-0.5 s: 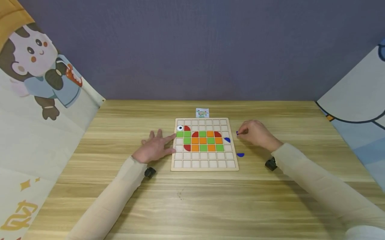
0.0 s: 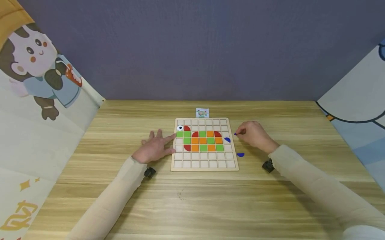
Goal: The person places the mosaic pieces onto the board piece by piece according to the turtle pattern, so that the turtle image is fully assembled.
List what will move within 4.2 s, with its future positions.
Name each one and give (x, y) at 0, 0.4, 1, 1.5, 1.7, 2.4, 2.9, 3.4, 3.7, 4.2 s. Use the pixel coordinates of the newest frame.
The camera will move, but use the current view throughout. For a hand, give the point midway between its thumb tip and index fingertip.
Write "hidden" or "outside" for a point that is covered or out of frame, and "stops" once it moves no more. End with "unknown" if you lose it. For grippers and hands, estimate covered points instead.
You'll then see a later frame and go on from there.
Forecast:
blue semicircle mosaic piece: (236, 134) (210, 145) (194, 158) stops
blue semicircle mosaic piece: (241, 155) hidden hidden hidden hidden (241, 155) (230, 156) (220, 156) stops
right hand: (239, 136) (213, 148) (195, 159) (209, 153) (222, 152) (243, 159) (232, 157) (222, 157) (221, 160) (222, 155)

